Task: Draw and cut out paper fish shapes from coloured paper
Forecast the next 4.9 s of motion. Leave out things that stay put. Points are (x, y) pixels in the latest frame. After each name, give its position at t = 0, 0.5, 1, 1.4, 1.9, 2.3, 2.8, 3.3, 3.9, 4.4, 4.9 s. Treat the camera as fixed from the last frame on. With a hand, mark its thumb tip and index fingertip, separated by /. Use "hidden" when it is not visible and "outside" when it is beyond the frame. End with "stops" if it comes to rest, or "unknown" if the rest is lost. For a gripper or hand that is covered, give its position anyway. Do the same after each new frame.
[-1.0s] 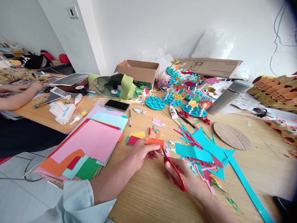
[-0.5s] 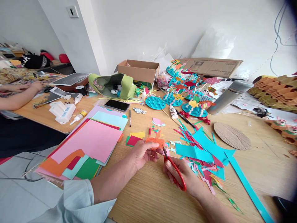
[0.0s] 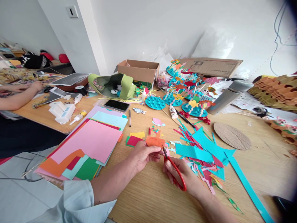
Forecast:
left hand: (166, 149)/(166, 149) (164, 149)/(164, 150) (164, 149)/(164, 150) (164, 150)/(163, 151) (164, 150)/(163, 150) (164, 149)/(163, 150) (163, 150)/(163, 151) (163, 150)/(163, 151) (163, 149)/(162, 150) (163, 151)/(158, 152) (163, 151)/(161, 152)

